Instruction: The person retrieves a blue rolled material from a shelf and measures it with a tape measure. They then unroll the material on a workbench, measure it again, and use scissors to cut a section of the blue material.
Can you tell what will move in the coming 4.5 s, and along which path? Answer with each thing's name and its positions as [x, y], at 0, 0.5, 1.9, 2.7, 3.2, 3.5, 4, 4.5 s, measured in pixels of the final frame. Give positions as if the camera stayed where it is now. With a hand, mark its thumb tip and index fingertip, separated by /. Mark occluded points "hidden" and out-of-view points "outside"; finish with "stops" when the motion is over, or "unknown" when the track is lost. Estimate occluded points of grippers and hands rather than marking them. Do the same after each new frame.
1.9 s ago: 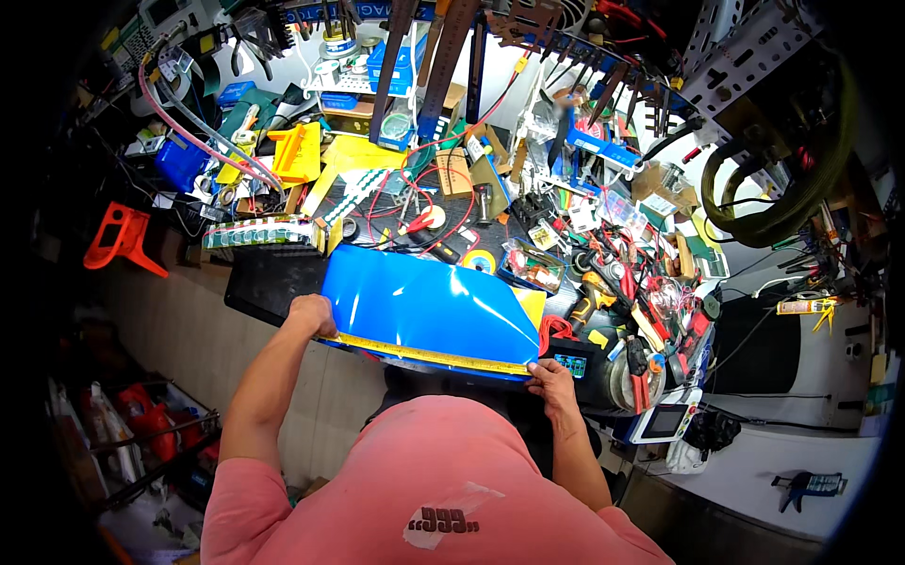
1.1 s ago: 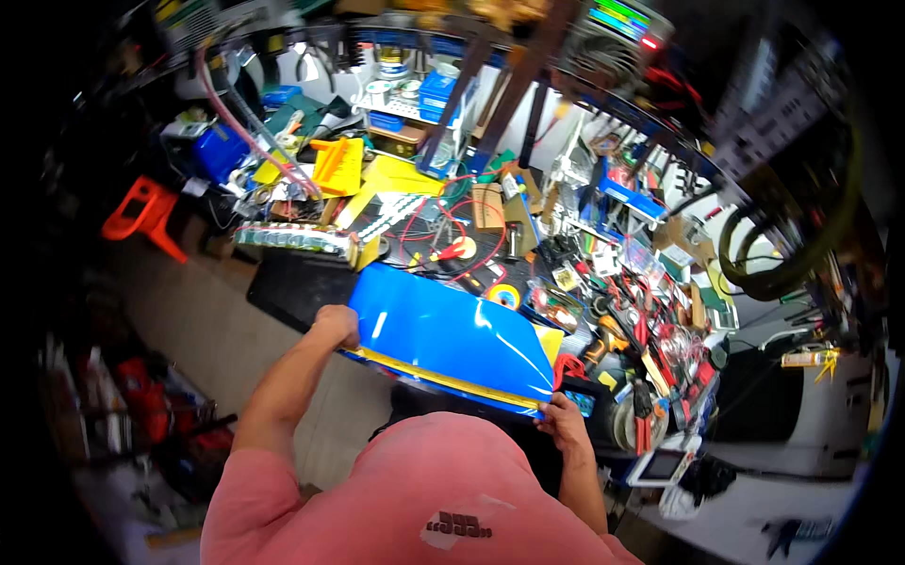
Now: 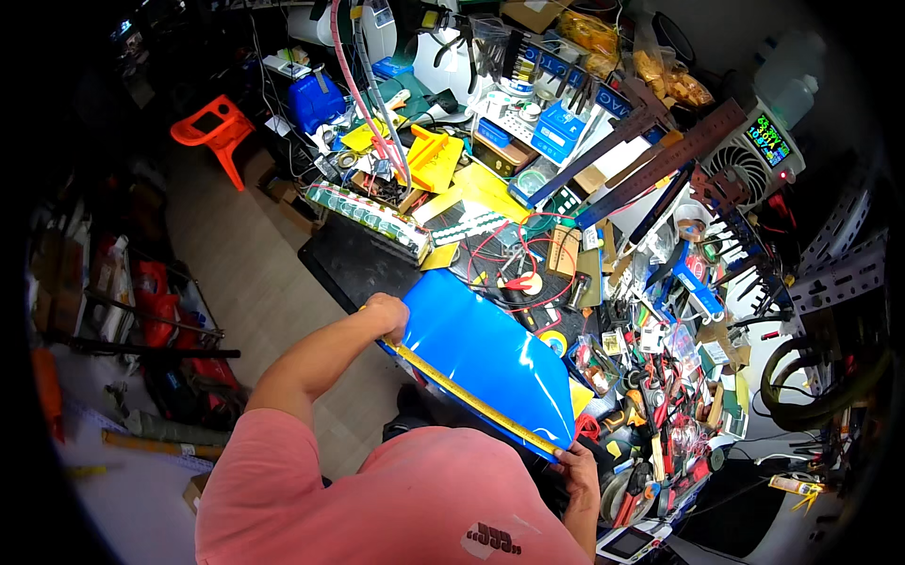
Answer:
yellow tape measure: [467, 398] [468, 396] [451, 373] [442, 369] [484, 402] [477, 398] [472, 391] [474, 383]
left hand: [392, 345]/[389, 328] [392, 345]/[390, 330] [412, 347]/[420, 339] [408, 345]/[415, 339] [401, 346]/[401, 332] [399, 346]/[394, 328] [392, 340]/[384, 320] [381, 319]/[378, 307]
right hand: [556, 452]/[557, 442] [565, 450]/[567, 442] [566, 390]/[598, 373] [563, 387]/[571, 376] [579, 448]/[575, 442] [566, 453]/[568, 450] [556, 438]/[558, 441] [550, 425]/[555, 421]

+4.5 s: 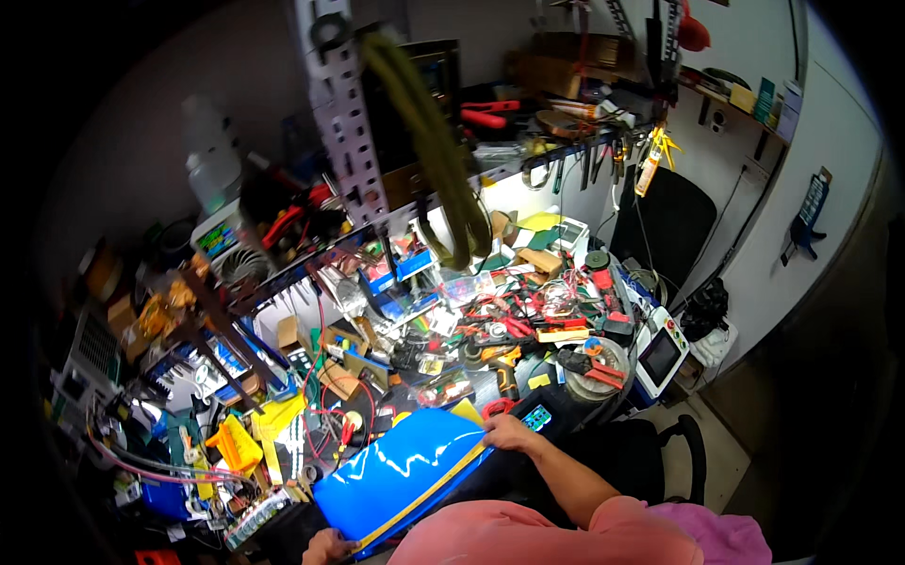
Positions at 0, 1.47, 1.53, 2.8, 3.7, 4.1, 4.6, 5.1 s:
yellow tape measure: [424, 497] [446, 480] [447, 480] [440, 484] [425, 498] [425, 508] [433, 504] [430, 502]
green-handled scissors: hidden [554, 171] [554, 171] [554, 171] [554, 171] [559, 182] [556, 219] [451, 530]
right hand: [482, 445]/[483, 437] [476, 451]/[483, 447] [476, 451]/[483, 447] [476, 450]/[483, 433] [553, 188]/[565, 174] [558, 173]/[563, 169] [550, 221]/[550, 217] [447, 519]/[442, 516]

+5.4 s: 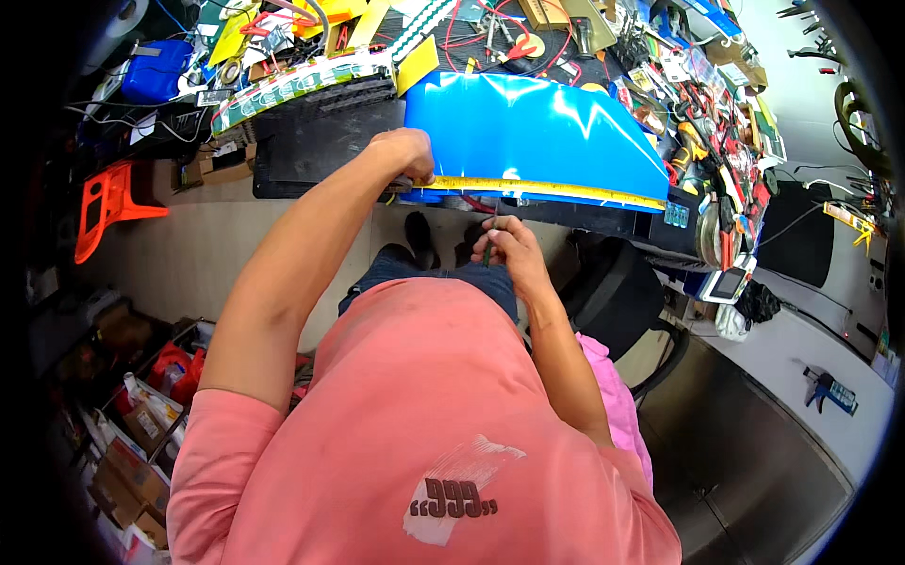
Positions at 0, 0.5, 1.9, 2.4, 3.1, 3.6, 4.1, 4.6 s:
green-handled scissors: [491, 240] [468, 240] [461, 217] stops
right hand: [493, 232]/[484, 226] [469, 222]/[459, 227] [463, 205]/[452, 218] stops

